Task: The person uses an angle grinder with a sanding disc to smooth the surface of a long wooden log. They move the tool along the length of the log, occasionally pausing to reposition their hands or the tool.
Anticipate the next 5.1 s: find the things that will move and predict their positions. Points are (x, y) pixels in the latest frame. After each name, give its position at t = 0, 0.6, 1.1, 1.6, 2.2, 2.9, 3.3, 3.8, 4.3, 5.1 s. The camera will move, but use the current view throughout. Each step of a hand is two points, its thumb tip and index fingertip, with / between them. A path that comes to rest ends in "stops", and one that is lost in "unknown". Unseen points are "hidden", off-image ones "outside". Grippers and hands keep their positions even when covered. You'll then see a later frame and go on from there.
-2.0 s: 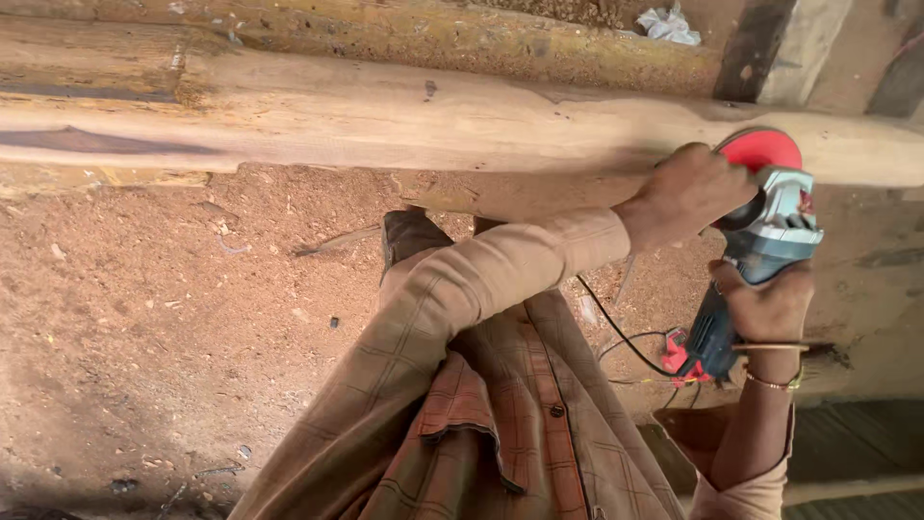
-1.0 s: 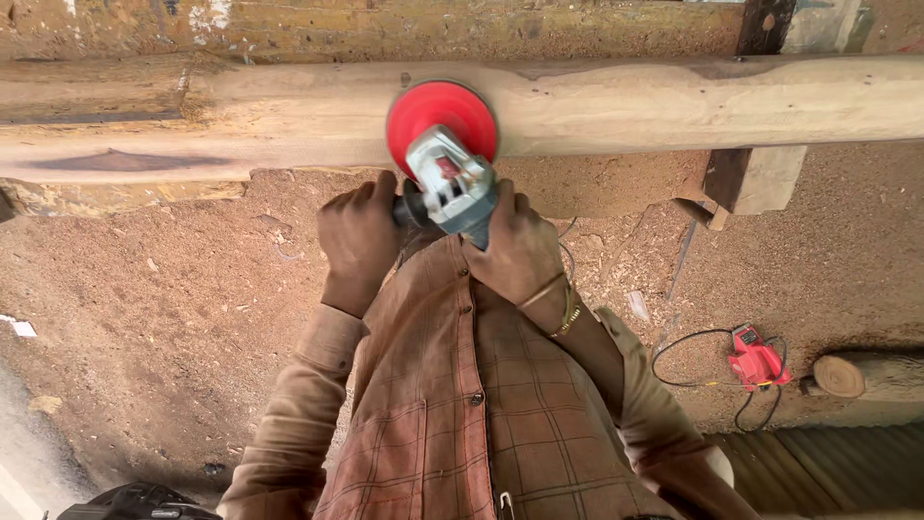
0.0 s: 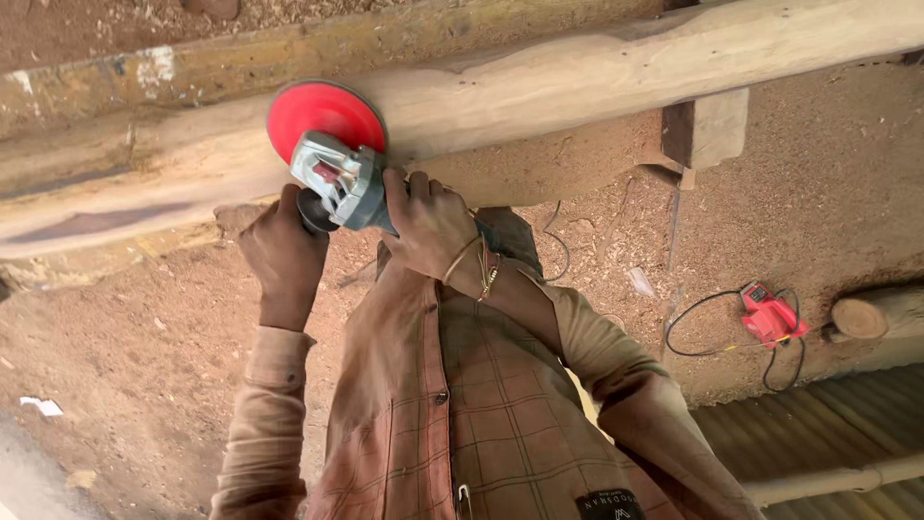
angle grinder with red sanding disc: (344, 183) (828, 94) (686, 75) (878, 42) (776, 85) (623, 40) outside (643, 53) outside (851, 100)
left hand: (318, 209)/(306, 201) (503, 78)/(494, 55) (599, 71)/(613, 20) outside (597, 85)/(612, 30) (385, 193)/(379, 184) (432, 191)/(429, 186) (575, 67)/(573, 41) outside (702, 76)/outside
right hand: (389, 235)/(398, 170) (760, 126)/(826, 118) (662, 137)/(733, 91) (818, 81)/(867, 74) (737, 120)/(800, 101) (632, 108)/(688, 54) (891, 104)/outside (663, 132)/(718, 67) (886, 76)/outside (789, 145)/(844, 132)

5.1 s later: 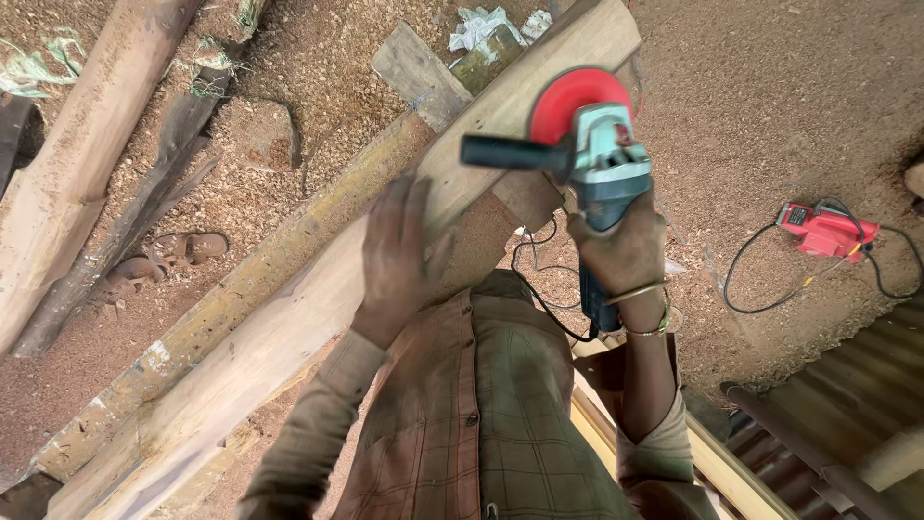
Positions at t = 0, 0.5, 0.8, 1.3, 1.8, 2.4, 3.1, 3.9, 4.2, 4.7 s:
angle grinder with red sanding disc: (608, 162) (700, 238) (702, 222) (572, 205) (351, 329) (327, 355) (209, 457) (230, 439) (220, 446) (225, 452)
long pale wooden log with dark streak: (321, 292) (321, 292) (321, 292) (321, 292) (271, 306) (232, 346) (113, 481) stops
left hand: (457, 222)/(421, 173) (582, 128)/(557, 30) (532, 163)/(527, 92) (279, 358)/(289, 340) (189, 440)/(188, 404) (156, 443)/(184, 406) (229, 509)/(202, 505) (245, 485)/(230, 486) (244, 482)/(234, 486) (248, 480)/(241, 488)
right hand: (577, 220)/(622, 184) (652, 263)/(683, 253) (651, 250)/(686, 237) (534, 249)/(567, 210) (353, 375)/(365, 326) (340, 396)/(342, 349) (253, 468)/(223, 436) (266, 452)/(243, 420) (255, 459)/(217, 429) (253, 466)/(215, 438)

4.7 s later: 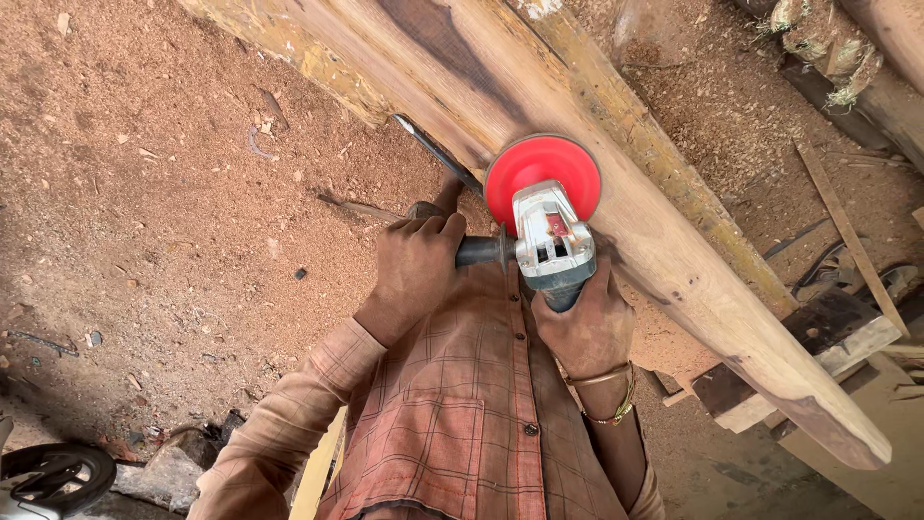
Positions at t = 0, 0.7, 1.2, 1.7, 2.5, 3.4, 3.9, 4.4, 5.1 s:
angle grinder with red sanding disc: (550, 240) (573, 226) (548, 223) (580, 217) (571, 220) (546, 228) (552, 216) (550, 237) (548, 266)
left hand: (461, 239)/(453, 236) (477, 220)/(468, 215) (467, 232)/(446, 223) (467, 210)/(469, 197) (461, 221)/(465, 209) (475, 225)/(454, 209) (471, 215)/(467, 185) unknown
right hand: (546, 285)/(600, 248) (550, 273)/(608, 246) (534, 277)/(591, 246) (555, 264)/(614, 241) (547, 267)/(607, 233) (523, 265)/(576, 248) (530, 259)/(592, 237) (547, 241)/(552, 230) (516, 301)/(569, 279)

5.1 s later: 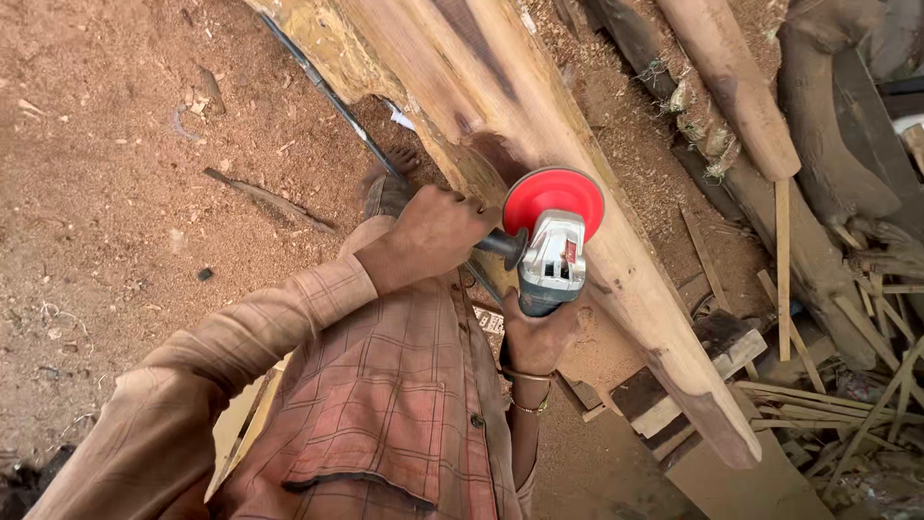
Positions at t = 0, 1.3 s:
angle grinder with red sanding disc: (553, 260) (533, 305)
left hand: (471, 240)/(485, 223) (481, 255)/(502, 233)
right hand: (510, 291)/(563, 277) (489, 302)/(541, 306)

